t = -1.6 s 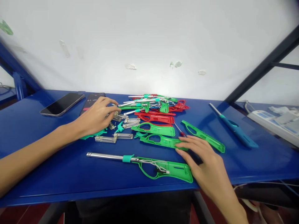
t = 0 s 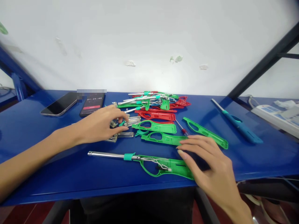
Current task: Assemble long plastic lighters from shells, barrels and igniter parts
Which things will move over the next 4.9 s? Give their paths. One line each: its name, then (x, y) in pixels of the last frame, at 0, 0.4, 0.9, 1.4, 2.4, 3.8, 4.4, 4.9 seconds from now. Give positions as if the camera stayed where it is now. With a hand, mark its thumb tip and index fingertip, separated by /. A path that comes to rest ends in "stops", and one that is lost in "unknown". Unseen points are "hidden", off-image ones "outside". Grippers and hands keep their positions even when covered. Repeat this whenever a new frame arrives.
teal plastic trigger piece: (121, 126) (121, 126) (123, 127) (130, 121) (147, 150) (147, 167) (151, 162) (150, 163)
left hand: (128, 126)/(127, 123) (124, 120)/(130, 116) (127, 129)/(131, 125) (130, 122)/(136, 120) (147, 155)/(155, 147) (148, 167)/(158, 171) (150, 162)/(153, 164) (148, 160)/(159, 163)
right hand: (180, 152)/(178, 150) (175, 165)/(174, 164) (162, 167)/(161, 166) (163, 166)/(162, 166) (162, 165)/(162, 169) (165, 153)/(167, 162) (165, 156)/(171, 161) (165, 162)/(170, 159)

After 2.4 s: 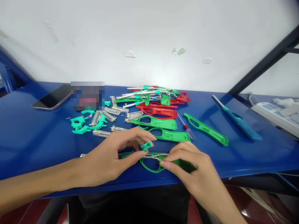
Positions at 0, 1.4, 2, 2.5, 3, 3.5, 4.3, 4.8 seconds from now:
teal plastic trigger piece: (147, 146) (147, 165) (152, 160) (151, 160) (155, 168) (153, 165) stops
left hand: (147, 151)/(155, 143) (148, 163)/(158, 168) (150, 158)/(153, 161) (148, 157)/(159, 159) (149, 165)/(161, 166) (145, 159)/(161, 161) (145, 157)/(159, 159) (147, 157)/(156, 159)
right hand: (162, 161)/(162, 166) (165, 149)/(167, 159) (165, 153)/(172, 157) (165, 158)/(170, 155) (168, 158)/(168, 157) (167, 163)/(167, 162) (167, 167)/(167, 166) (165, 171)/(164, 169)

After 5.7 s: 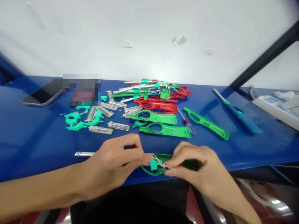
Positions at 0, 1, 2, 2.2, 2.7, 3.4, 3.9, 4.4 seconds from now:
teal plastic trigger piece: (154, 164) (154, 165) (156, 163) (157, 161) stops
left hand: (145, 156)/(152, 161) (149, 160)/(154, 162) (141, 158)/(160, 157) (144, 154)/(158, 152) (144, 151)/(155, 154) (143, 152)/(156, 152) (143, 152)/(156, 153) (143, 152)/(154, 154)
right hand: (162, 170)/(165, 171) (165, 169)/(165, 170) (157, 166)/(154, 158) (159, 164)/(156, 157) (161, 165)/(155, 158) (164, 164)/(155, 155) (165, 163)/(154, 154) (170, 163)/(155, 156)

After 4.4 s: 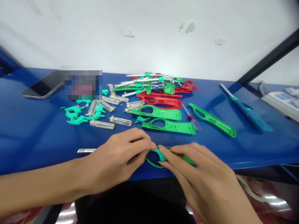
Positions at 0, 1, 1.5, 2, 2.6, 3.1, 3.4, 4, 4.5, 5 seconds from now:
left hand: (146, 148)/(157, 151) (150, 149)/(157, 153) (154, 150)/(155, 154) (153, 149)/(155, 153) (152, 150)/(157, 154) (149, 151)/(156, 155) (150, 151)/(156, 156) (151, 154)/(156, 158) (151, 154)/(156, 159) (150, 156)/(156, 160)
right hand: (174, 160)/(158, 152) (177, 159)/(171, 149) (183, 156)/(175, 161) (184, 155)/(175, 160) (170, 163)/(167, 151) (169, 158)/(167, 155) (168, 158)/(165, 156) (165, 155)/(168, 159) (167, 148)/(164, 153) (163, 137)/(164, 147)

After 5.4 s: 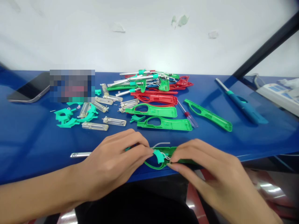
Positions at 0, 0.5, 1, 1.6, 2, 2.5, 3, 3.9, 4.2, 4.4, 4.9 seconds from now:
green lighter shell with metal barrel and wires: (157, 152) (156, 151) (157, 151) (159, 150) (159, 150) (159, 151) (157, 151) (158, 153) (159, 157) stops
teal plastic trigger piece: (159, 156) (159, 153) (160, 154) (163, 154) (162, 155) (162, 155) (160, 156) (162, 160) (163, 163) (163, 165) (162, 166)
left hand: (146, 153)/(153, 155) (139, 145)/(153, 150) (143, 149)/(156, 151) (142, 150)/(158, 152) (144, 154)/(158, 154) (146, 154)/(157, 154) (147, 152)/(152, 154) (149, 156)/(152, 161) (148, 158)/(153, 163) (147, 159)/(154, 163) (146, 157)/(155, 164)
right hand: (172, 161)/(173, 163) (172, 157)/(171, 157) (173, 157)/(170, 157) (178, 156)/(172, 158) (179, 157)/(171, 159) (173, 155)/(169, 156) (168, 149)/(162, 155) (168, 154)/(168, 162) (168, 159)/(167, 164) (168, 160)/(167, 163) (169, 160)/(165, 158)

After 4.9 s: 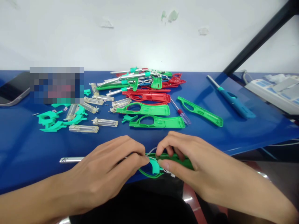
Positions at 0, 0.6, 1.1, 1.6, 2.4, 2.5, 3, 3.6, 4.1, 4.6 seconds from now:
left hand: (137, 159)/(148, 165) (135, 169)/(145, 170) (134, 166)/(145, 171) (132, 163)/(143, 168) (136, 156)/(144, 161) (136, 156)/(145, 160) (133, 153)/(147, 159) (130, 154)/(148, 160) (136, 158)/(153, 157) (139, 153)/(153, 155)
right hand: (162, 159)/(159, 158) (165, 165)/(162, 168) (160, 154)/(159, 156) (159, 156)/(158, 165) (160, 159)/(158, 167) (159, 164)/(155, 166) (167, 167)/(154, 163) (173, 174)/(162, 170) (174, 165)/(167, 167) (174, 168)/(166, 166)

